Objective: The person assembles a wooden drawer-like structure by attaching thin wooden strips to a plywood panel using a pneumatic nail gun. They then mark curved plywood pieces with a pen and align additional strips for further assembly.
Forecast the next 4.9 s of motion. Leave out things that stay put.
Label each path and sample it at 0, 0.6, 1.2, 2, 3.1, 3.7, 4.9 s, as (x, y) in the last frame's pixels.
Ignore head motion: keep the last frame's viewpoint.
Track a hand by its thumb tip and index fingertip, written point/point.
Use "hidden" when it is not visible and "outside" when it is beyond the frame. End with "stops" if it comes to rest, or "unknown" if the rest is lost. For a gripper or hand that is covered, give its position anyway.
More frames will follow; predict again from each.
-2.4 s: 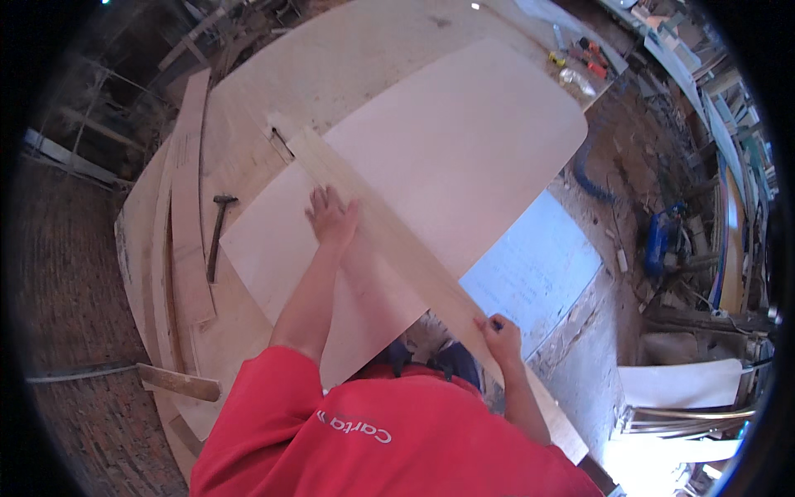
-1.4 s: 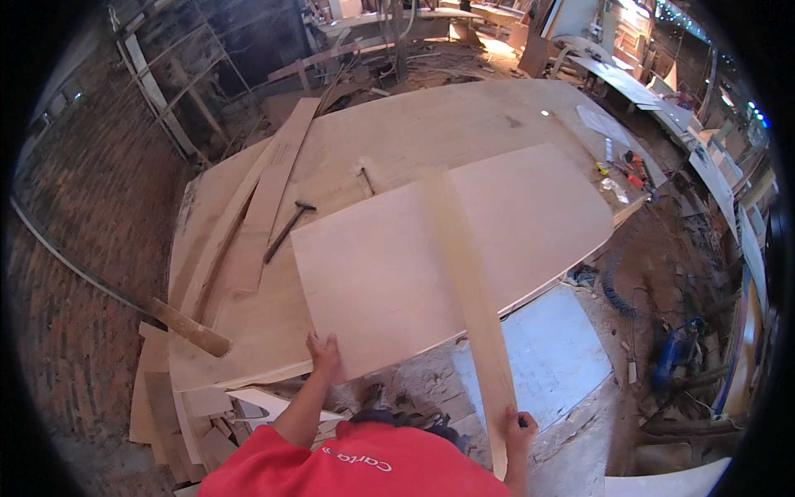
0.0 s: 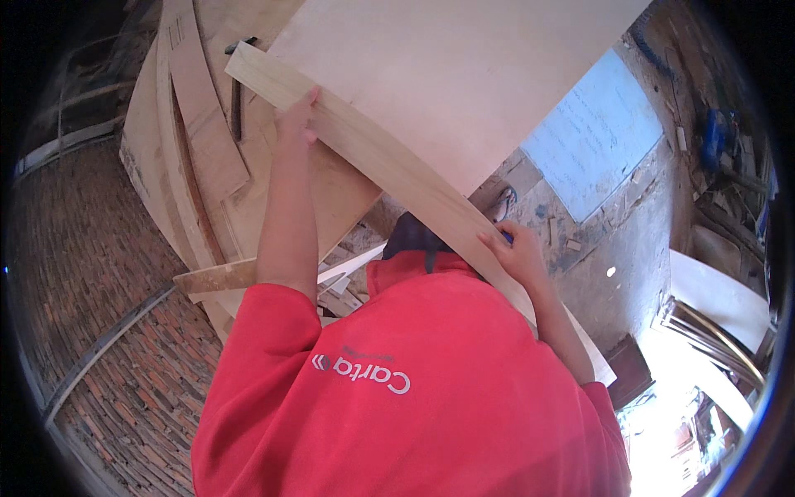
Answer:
long thin wooden strip: (416, 186) (412, 187) (413, 186) (400, 168) (399, 164) (397, 164) (397, 149)
blue pen: (507, 236) (483, 212) (484, 213) (492, 213) (493, 215) (494, 216) (305, 41)
right hand: (482, 234)/(493, 231) (463, 207)/(469, 202) (464, 206)/(471, 203) (471, 206)/(478, 203) (473, 208)/(480, 205) (473, 210)/(479, 205) (293, 45)/(300, 40)

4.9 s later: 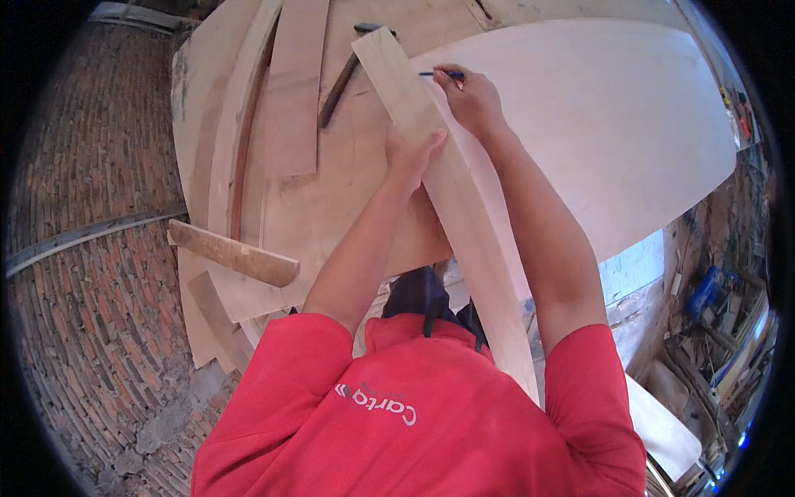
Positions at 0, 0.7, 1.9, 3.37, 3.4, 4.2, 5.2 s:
long thin wooden strip: (467, 221) (471, 252) (698, 314) (740, 112) hidden hidden hidden
plywood panel with a rounded corner: (596, 137) (596, 137) (596, 137) (711, 109) (712, 107) (710, 114) (695, 155)
blue pen: (445, 75) (558, 328) (634, 383) hidden hidden hidden hidden
left hand: (441, 130)/(420, 116) (427, 130)/(399, 117) (604, 173)/(587, 136) (708, 145)/(698, 122) stops
right hand: (435, 73)/(438, 70) (551, 327)/(549, 325) (639, 373)/(629, 377) (738, 134)/(736, 135) (736, 120)/(734, 120) (731, 166)/(733, 156) unknown

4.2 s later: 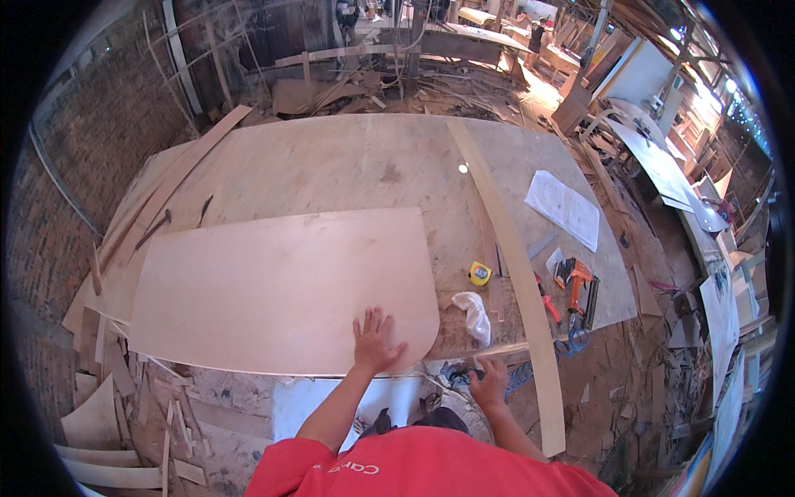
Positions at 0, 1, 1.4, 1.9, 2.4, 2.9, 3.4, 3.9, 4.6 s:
plywood panel with a rounded corner: (286, 292) (236, 279) stops
right hand: (472, 374)/(479, 360) outside outside unknown

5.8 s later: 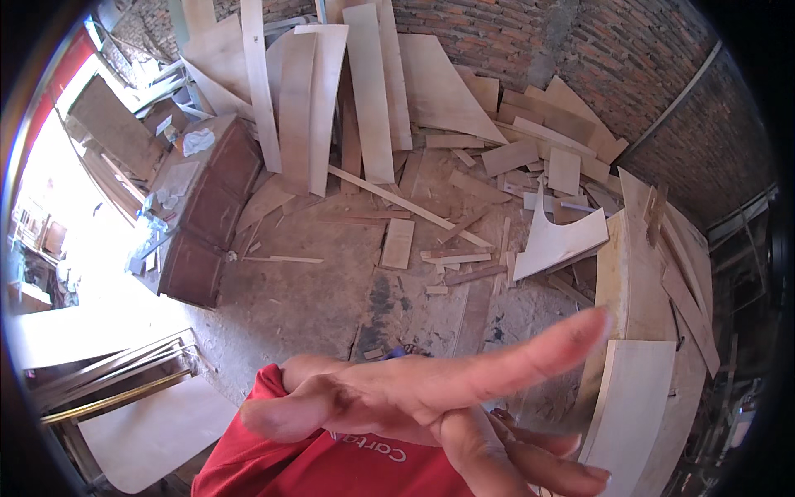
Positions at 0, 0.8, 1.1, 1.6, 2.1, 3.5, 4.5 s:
plywood panel with a rounded corner: (631, 429) (631, 429) (631, 429) (631, 429) (631, 429) (585, 474) outside
left hand: (278, 386)/(541, 327) (633, 358)/(686, 299) (634, 347)/(644, 316) (534, 381)/(524, 375) (550, 367)/(532, 369) (579, 436)/(562, 434) outside/(571, 496)
right hand: (488, 415)/(491, 412) (459, 455)/(462, 455) (434, 468)/(437, 468) (435, 488)/(424, 492) outside outside outside

